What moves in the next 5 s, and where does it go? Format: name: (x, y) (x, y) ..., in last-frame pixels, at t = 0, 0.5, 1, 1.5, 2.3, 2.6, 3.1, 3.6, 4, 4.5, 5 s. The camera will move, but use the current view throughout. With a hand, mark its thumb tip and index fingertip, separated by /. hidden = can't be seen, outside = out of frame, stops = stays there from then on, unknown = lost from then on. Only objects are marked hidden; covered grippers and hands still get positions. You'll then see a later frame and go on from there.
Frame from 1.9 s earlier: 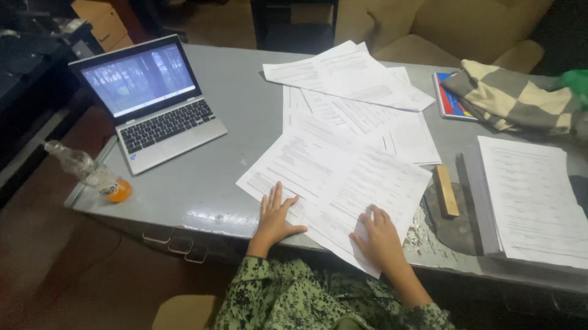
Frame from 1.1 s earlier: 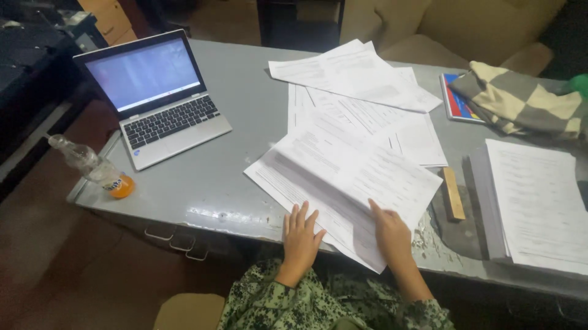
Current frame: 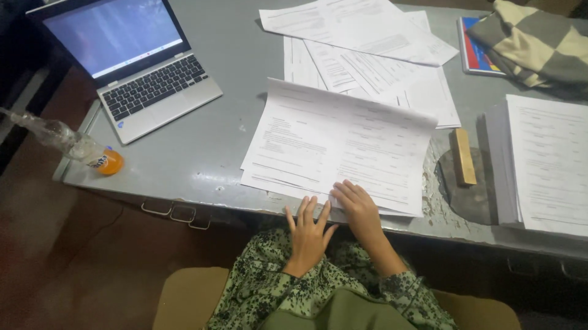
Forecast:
right hand: (338, 203)/(333, 192) (339, 202)/(333, 199) (337, 204)/(333, 201) (337, 204)/(333, 202) (338, 204)/(334, 203) stops

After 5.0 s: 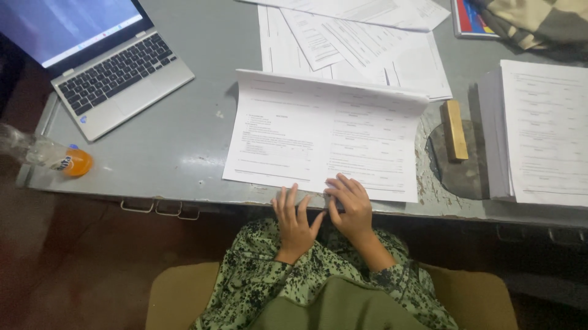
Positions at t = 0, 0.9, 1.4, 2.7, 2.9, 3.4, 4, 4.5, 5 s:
left hand: (324, 210)/(309, 194) (332, 170)/(325, 146) (331, 167)/(324, 144) (330, 150)/(312, 125) (320, 148)/(314, 126) (330, 152)/(312, 127) (329, 150)/(313, 127) (330, 150)/(311, 127) (308, 166)/(290, 142)
right hand: (330, 197)/(324, 192) (350, 182)/(347, 170) (378, 172)/(384, 153) (378, 240)/(362, 216) (323, 186)/(319, 160) (333, 147)/(345, 126) (363, 145)/(371, 122) (361, 144)/(379, 122) (360, 148)/(375, 124)

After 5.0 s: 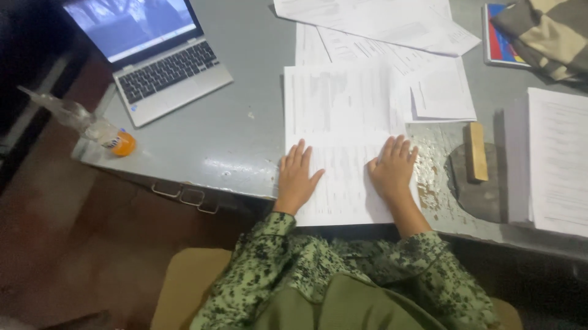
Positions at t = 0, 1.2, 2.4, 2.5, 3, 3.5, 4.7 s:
large printed paper sheet: (347, 145) (340, 149) (337, 144) (337, 144) (336, 143) (333, 138) (328, 135)
left hand: (324, 172)/(310, 148) (291, 138)/(280, 135) (291, 135)/(280, 128) (291, 134)/(281, 127) (291, 132)/(282, 127) (288, 128)/(277, 122) (357, 157)/(359, 140)
right hand: (376, 162)/(392, 140) (371, 170)/(386, 149) (368, 166)/(376, 145) (368, 165)/(377, 145) (368, 165)/(376, 143) (359, 162)/(363, 140) (355, 159)/(370, 140)

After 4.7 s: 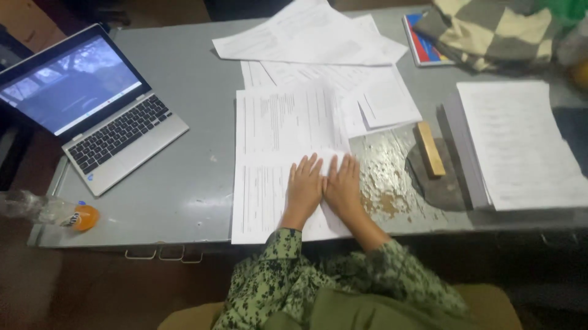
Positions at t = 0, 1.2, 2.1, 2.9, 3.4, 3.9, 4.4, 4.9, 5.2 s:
large printed paper sheet: (292, 161) (282, 172) (285, 173) (285, 172) (286, 171) (281, 173) (278, 169) (275, 166) (273, 161)
wooden block: (431, 148) (431, 148) (431, 148) (374, 156) (343, 130) (350, 129) (342, 151) (340, 103) (339, 155)
left hand: (324, 178)/(322, 160) (331, 194)/(319, 169) (332, 199)/(315, 171) (336, 200)/(314, 169) (337, 201)/(309, 165) (336, 200)/(317, 170) (334, 193)/(314, 165) (330, 187)/(310, 163) (323, 177)/(306, 156)
right hand: (323, 179)/(333, 158) (351, 240)/(346, 213) (331, 116)/(353, 84) (360, 141)/(362, 160) (333, 130)/(337, 122) (336, 119)/(338, 119) (337, 152)/(330, 142) (333, 102)/(331, 97) (331, 159)/(321, 152)

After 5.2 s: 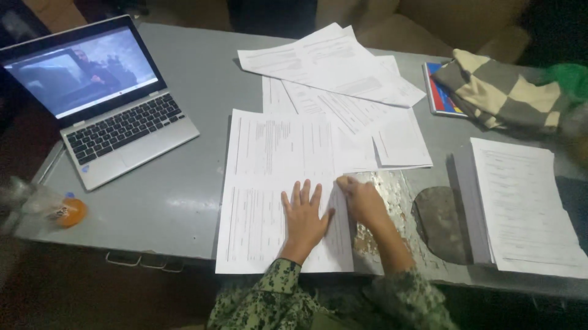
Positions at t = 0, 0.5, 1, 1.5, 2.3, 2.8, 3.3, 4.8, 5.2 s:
large printed paper sheet: (285, 186) (283, 188) (287, 200) (287, 198) (291, 199) (296, 232) (311, 223) (309, 199) (312, 183)
wooden block: (354, 192) (373, 296) (360, 223) (353, 146) (435, 227) (436, 232) stops
left hand: (334, 211)/(319, 186) (333, 211)/(319, 187) (337, 229)/(323, 202) (337, 227)/(324, 200) (341, 233)/(329, 205) (339, 274)/(335, 244) (334, 268)/(341, 242) (349, 285)/(350, 255) (323, 269)/(313, 262)
right hand: (346, 194)/(335, 185) (374, 305)/(356, 288) (355, 226)/(343, 210) (347, 144)/(349, 132) (421, 222)/(422, 205) (358, 217)/(370, 202) (354, 234)/(364, 212) (348, 269)/(346, 241) (325, 267)/(324, 245)

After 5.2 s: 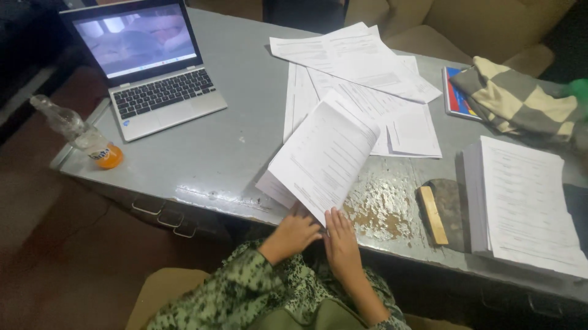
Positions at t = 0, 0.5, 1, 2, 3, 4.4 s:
large printed paper sheet: (322, 158) (318, 167) (317, 168) (318, 166) (318, 159) (320, 182)
wooden block: (433, 215) (433, 215) (433, 215) (433, 215) (313, 195) (292, 196)
left hand: (322, 237)/(314, 232) (313, 244)/(321, 231) (307, 242)/(317, 231) (315, 239)/(319, 222) (310, 236)/(316, 226) (274, 226)/(276, 220)
right hand: (324, 234)/(327, 213) (324, 235)/(325, 220) (323, 236)/(323, 226) (325, 236)/(323, 221) (307, 206)/(298, 189) (282, 209)/(272, 203)

